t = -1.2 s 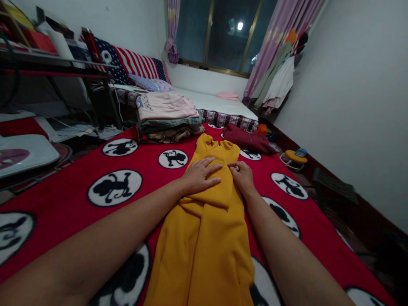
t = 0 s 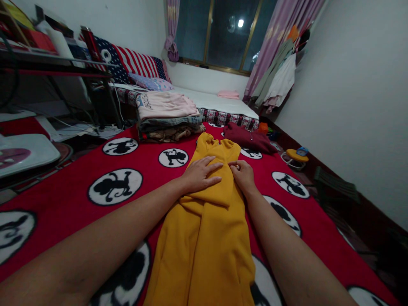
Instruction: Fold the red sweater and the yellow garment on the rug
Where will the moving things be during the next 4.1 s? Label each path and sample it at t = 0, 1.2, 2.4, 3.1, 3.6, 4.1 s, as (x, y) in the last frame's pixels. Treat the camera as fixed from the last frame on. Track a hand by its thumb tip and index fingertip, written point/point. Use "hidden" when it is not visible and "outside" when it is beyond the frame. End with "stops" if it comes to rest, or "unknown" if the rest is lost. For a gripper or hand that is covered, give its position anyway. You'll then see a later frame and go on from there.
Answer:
yellow garment: (207, 219) (207, 220) (207, 222) (203, 221) (206, 209) (214, 171)
left hand: (221, 179)/(222, 165) (221, 179)/(222, 165) (219, 182)/(221, 163) (160, 233)/(158, 244) (174, 223)/(193, 219) unknown
right hand: (232, 166)/(228, 165) (232, 166)/(228, 165) (229, 167)/(226, 165) (239, 206)/(228, 206) (223, 237)/(211, 209) (232, 170)/(230, 172)

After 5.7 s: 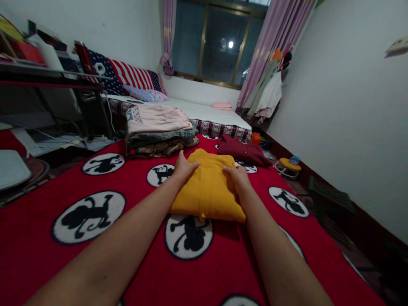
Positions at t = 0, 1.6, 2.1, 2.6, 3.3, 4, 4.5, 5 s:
yellow garment: (208, 187) (209, 183) (209, 188) (213, 180) (225, 178) (230, 175) (211, 175) (203, 176)
left hand: (200, 162)/(185, 149) (204, 169)/(197, 157) (219, 160)/(210, 157) (208, 177)/(212, 156) (211, 182)/(212, 158) (212, 175)/(213, 154) (194, 154)/(199, 150) (185, 167)/(185, 165)
right hand: (223, 167)/(228, 163) (219, 176)/(222, 170) (210, 177)/(208, 172) (228, 150)/(227, 152) (243, 165)/(244, 161) (250, 163)/(251, 163) (236, 162)/(236, 158) (216, 182)/(216, 179)

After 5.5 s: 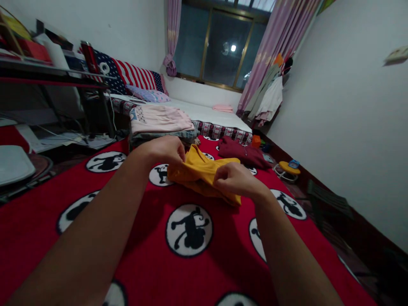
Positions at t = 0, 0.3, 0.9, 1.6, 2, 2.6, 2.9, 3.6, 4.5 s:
yellow garment: (203, 175) (207, 180) (210, 177) (208, 180) (210, 175) (210, 174) (214, 154) (242, 149) (240, 149)
left hand: (176, 163)/(182, 165) (207, 168)/(212, 164) (207, 174)/(204, 166) (207, 174)/(205, 166) (207, 174)/(205, 167) (206, 172)/(205, 165) (173, 151)/(176, 152) (182, 161)/(184, 161) (183, 162)/(186, 163)
right hand: (218, 184)/(215, 187) (219, 166)/(216, 166) (228, 165)/(236, 159) (212, 176)/(214, 166) (217, 184)/(228, 158) (221, 178)/(226, 167) (226, 137)/(228, 132) (250, 145)/(258, 139) (231, 141)/(233, 134)

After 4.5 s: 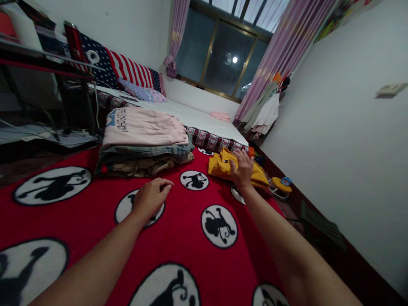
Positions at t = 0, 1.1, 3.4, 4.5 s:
light pink sweatshirt: (145, 127) (145, 127) (195, 237) (160, 226)
left hand: (169, 186)/(173, 186) (170, 172)/(176, 165) (262, 302)/(250, 244) (59, 178)/(48, 174)
right hand: (230, 162)/(232, 154) (192, 227)/(197, 209) (239, 222)/(233, 214) unknown

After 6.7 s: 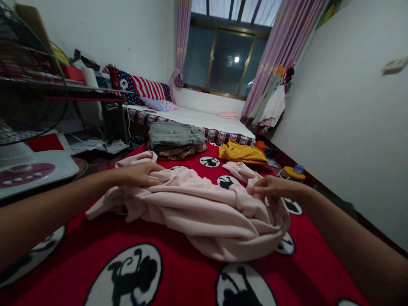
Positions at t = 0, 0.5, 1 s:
light pink sweatshirt: (198, 207) (196, 206) (207, 180)
right hand: (249, 190)/(250, 196) (257, 187)/(261, 189) (273, 159)/(280, 148)

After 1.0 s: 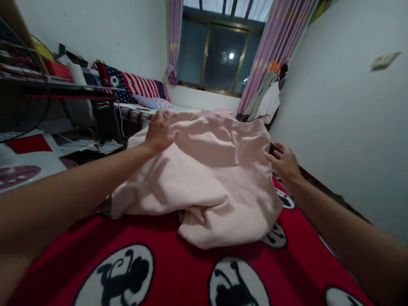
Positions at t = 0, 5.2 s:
light pink sweatshirt: (201, 177) (190, 201)
left hand: (178, 129)/(175, 116) (123, 192)/(118, 195)
right hand: (266, 153)/(273, 143) (263, 212)/(259, 209)

